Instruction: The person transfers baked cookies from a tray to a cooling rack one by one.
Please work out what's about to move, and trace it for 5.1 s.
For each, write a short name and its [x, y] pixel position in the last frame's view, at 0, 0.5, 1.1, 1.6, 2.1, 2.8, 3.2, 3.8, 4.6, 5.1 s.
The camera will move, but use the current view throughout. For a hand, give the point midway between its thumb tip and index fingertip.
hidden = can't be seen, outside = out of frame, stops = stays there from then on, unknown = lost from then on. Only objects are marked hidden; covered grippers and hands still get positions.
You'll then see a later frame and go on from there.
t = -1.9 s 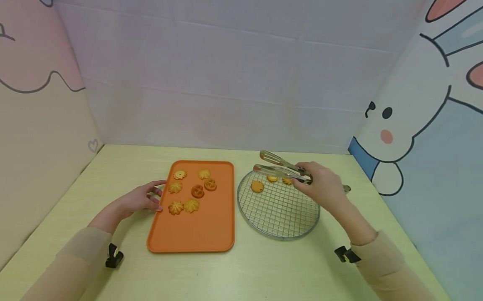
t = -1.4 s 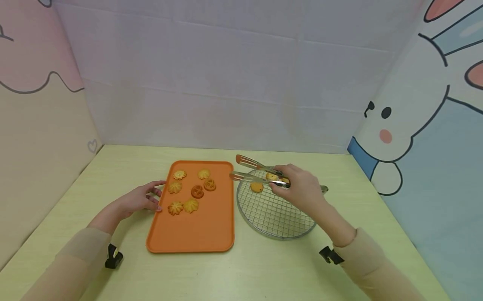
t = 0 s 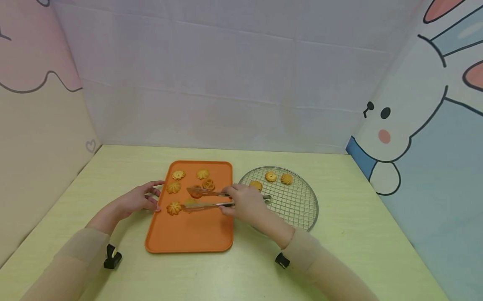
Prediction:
metal tongs: [223, 199] [220, 201] [218, 200] [218, 201] [217, 201] [228, 194] [240, 188] [260, 183] [291, 179] [300, 183]
yellow flower-shaped cookie: [189, 205] [189, 205] [189, 205] [190, 204] [190, 205] [196, 198] [207, 189] [226, 182] [256, 174] [267, 177]
right hand: [219, 201] [218, 202] [216, 201] [216, 202] [217, 202] [225, 196] [238, 189] [259, 184] [289, 181] [297, 185]

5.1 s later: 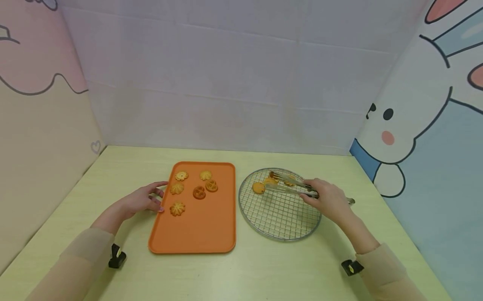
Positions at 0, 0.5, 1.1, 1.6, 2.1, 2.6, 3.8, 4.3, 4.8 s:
metal tongs: [303, 187] [305, 189] [304, 191] [304, 190] [302, 187] [293, 184] [247, 195] [231, 198] [224, 203]
right hand: [301, 190] [303, 192] [301, 193] [302, 192] [299, 188] [292, 185] [247, 196] [229, 199] [219, 205]

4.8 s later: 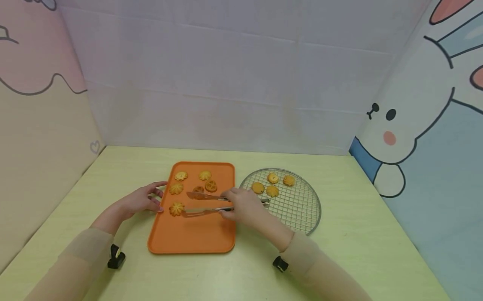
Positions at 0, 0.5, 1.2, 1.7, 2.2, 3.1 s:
metal tongs: [223, 203] [213, 206] [205, 206] [205, 207] [210, 207] [226, 196]
golden swirl cookie: [177, 209] [177, 209] [177, 209] [177, 207] [181, 210] [192, 198]
right hand: [218, 205] [211, 207] [203, 209] [203, 209] [208, 208] [223, 198]

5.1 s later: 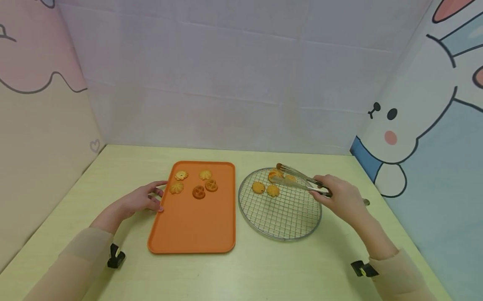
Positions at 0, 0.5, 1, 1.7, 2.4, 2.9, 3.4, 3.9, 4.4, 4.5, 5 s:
metal tongs: [312, 185] [319, 194] [321, 198] [321, 195] [316, 187] [304, 183] [284, 183] [261, 184] [241, 185] stops
golden swirl cookie: [276, 175] [286, 185] [289, 192] stops
right hand: [311, 187] [318, 197] [320, 201] [320, 197] [315, 189] [303, 185] [283, 185] [261, 186] [239, 187] stops

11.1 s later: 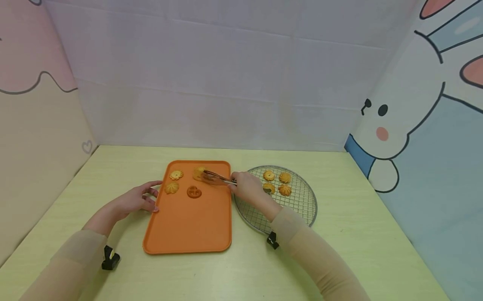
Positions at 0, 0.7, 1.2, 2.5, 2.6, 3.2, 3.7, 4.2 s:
metal tongs: [232, 182] [232, 182] [234, 181] [268, 183] [272, 184] [292, 195] [294, 198] [295, 201]
pretzel-shaped cookie: [199, 176] [195, 176] [197, 177] [224, 173] [227, 174] [249, 184] [252, 189] [252, 194]
right hand: [228, 185] [228, 184] [230, 184] [263, 185] [266, 185] [288, 197] [290, 199] [291, 203]

